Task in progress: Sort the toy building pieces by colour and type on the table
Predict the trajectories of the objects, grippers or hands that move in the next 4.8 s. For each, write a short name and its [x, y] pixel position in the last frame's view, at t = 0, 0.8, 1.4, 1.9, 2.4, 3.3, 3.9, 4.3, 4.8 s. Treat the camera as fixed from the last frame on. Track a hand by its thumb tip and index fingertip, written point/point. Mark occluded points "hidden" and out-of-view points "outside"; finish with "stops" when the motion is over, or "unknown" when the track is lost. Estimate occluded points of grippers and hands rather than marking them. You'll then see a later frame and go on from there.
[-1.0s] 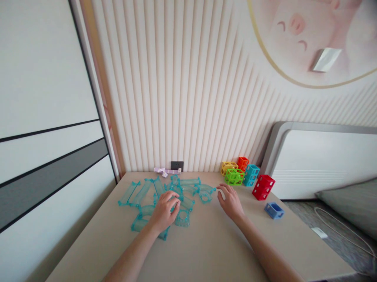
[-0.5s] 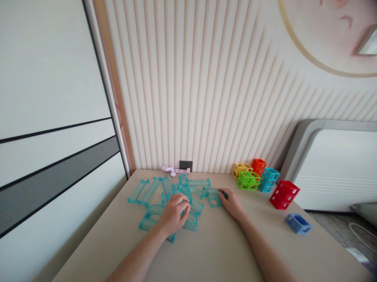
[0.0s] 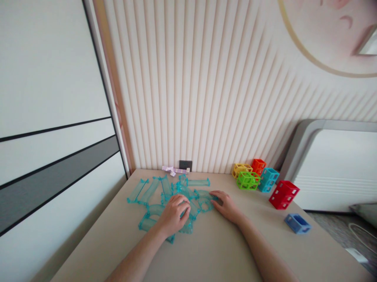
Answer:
translucent teal straight track: [199, 183] [199, 184] [205, 179] [205, 182] [205, 186] [210, 178] [195, 189] stops
translucent teal straight track: [164, 233] [164, 233] [159, 230] [159, 232] [161, 234] [181, 191] [193, 195] stops
left hand: [188, 208]/[190, 211] [166, 187]/[169, 185] [144, 228]/[148, 220] [143, 230]/[148, 219] [146, 226]/[152, 213] [171, 185]/[171, 183] [180, 193]/[178, 186] [181, 196]/[177, 183] [183, 198]/[180, 185]
right hand: [212, 200]/[209, 194] [210, 188]/[207, 185] [215, 183]/[213, 180] [216, 184]/[214, 182] [216, 184]/[214, 182] [223, 187]/[222, 184] [211, 197]/[208, 193] stops

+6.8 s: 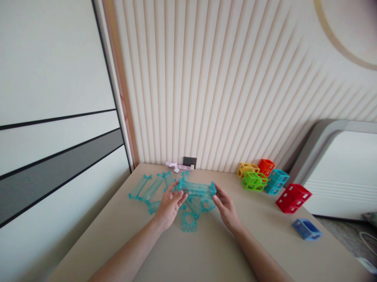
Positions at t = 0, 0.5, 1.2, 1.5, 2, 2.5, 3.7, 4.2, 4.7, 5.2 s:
left hand: [183, 191]/[179, 181] [183, 190]/[180, 182] [182, 190]/[180, 182] [182, 190]/[181, 181] [184, 191]/[182, 187] [184, 192]/[183, 190] stops
right hand: [213, 196]/[211, 183] [214, 196]/[210, 186] [214, 197]/[210, 185] [215, 196]/[210, 186] [218, 193]/[213, 184] [216, 195]/[212, 185] [215, 195]/[216, 193] [218, 192]/[215, 191] stops

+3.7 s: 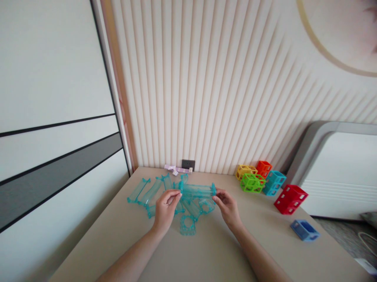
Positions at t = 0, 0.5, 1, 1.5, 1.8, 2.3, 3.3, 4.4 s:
translucent teal straight track: [197, 190] [197, 190] [196, 189] [196, 189] [204, 183] [221, 176] [217, 173] [217, 172]
translucent teal straight track: [197, 193] [197, 193] [196, 193] [196, 191] [204, 186] [221, 177] [217, 175] [217, 173]
left hand: [182, 195]/[181, 194] [181, 194]/[180, 194] [181, 194]/[181, 194] [181, 194]/[180, 193] [188, 186]/[188, 187] [207, 173]/[209, 174] [208, 174]/[205, 171] [207, 175]/[205, 173]
right hand: [213, 197]/[214, 195] [216, 194]/[213, 193] [214, 194]/[212, 193] [214, 194]/[211, 194] [220, 189]/[217, 187] [231, 177]/[229, 181] [227, 179]/[225, 179] [228, 178]/[226, 179]

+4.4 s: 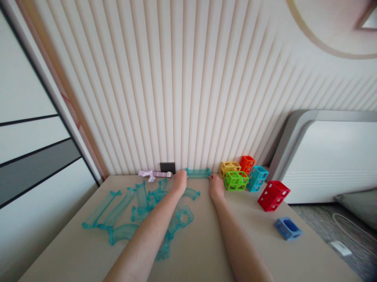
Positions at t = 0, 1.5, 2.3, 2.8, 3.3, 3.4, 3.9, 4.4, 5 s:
translucent teal straight track: [163, 226] [163, 226] [163, 226] [163, 226] [163, 226] [163, 226] [163, 226] [162, 226] [166, 216]
left hand: [189, 177]/[187, 175] [123, 207]/[128, 204] [134, 215]/[141, 208] [134, 215]/[140, 206] [124, 207]/[131, 202] [124, 207]/[130, 202] [134, 215]/[139, 207] stops
right hand: [211, 177]/[210, 178] [198, 200]/[195, 192] [192, 206]/[187, 198] [167, 239]/[162, 231] [167, 237]/[162, 233] [167, 237]/[162, 234] [167, 242]/[163, 235] [169, 242]/[164, 232] [179, 219]/[174, 217]

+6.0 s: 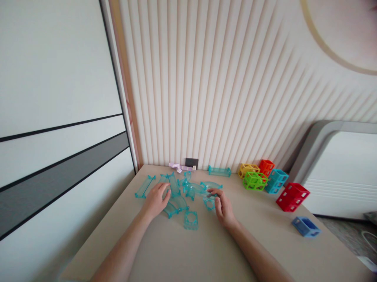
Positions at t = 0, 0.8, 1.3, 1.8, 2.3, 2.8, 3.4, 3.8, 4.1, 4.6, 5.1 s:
translucent teal straight track: [201, 190] [204, 190] [204, 191] [202, 190] [208, 192] [208, 194] [201, 196] [204, 197] [204, 197] [203, 196] [201, 192]
translucent teal straight track: [145, 187] [145, 183] [142, 177] [146, 183] [159, 172] [199, 189] [199, 192] [202, 193] [201, 193] [201, 192] [200, 188]
left hand: [169, 189]/[171, 185] [142, 186]/[143, 185] [139, 184]/[142, 183] [142, 188]/[144, 183] [156, 174]/[157, 180] [193, 186]/[190, 189] [193, 191]/[188, 181] [192, 190]/[190, 181] [191, 192]/[190, 181] stops
right hand: [216, 197]/[211, 195] [219, 195]/[214, 193] [217, 196]/[213, 194] [217, 196]/[213, 194] [222, 198]/[218, 196] [224, 201]/[219, 199] [217, 199]/[212, 198] [222, 199]/[216, 198] [222, 200]/[215, 200] [220, 200]/[214, 195] [216, 198]/[216, 186]

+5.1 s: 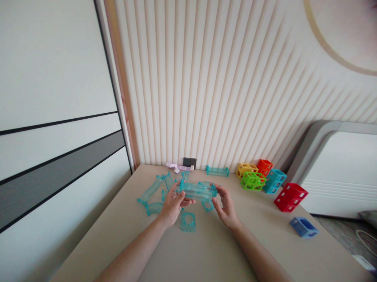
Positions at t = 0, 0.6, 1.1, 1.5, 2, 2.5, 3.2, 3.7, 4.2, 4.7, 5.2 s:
translucent teal straight track: [199, 193] [199, 191] [202, 190] [201, 190] [203, 186] [218, 171] [219, 168] stops
translucent teal straight track: [198, 190] [199, 188] [202, 187] [201, 186] [203, 183] [218, 169] [219, 166] stops
left hand: [186, 191]/[185, 180] [186, 192]/[186, 179] [187, 192]/[185, 179] [187, 190]/[185, 180] [189, 186]/[187, 178] [209, 170]/[206, 164] [211, 167]/[210, 164] [208, 167]/[208, 163] [209, 170]/[207, 167] [209, 173]/[207, 175] [208, 173]/[206, 174]
right hand: [214, 199]/[214, 187] [215, 197]/[218, 182] [218, 194]/[219, 180] [217, 194]/[219, 180] [219, 188]/[218, 182] [233, 175]/[232, 171] [232, 168]/[230, 166] [230, 169]/[229, 167] [229, 170]/[228, 168] [229, 174]/[225, 173] [229, 175]/[226, 174]

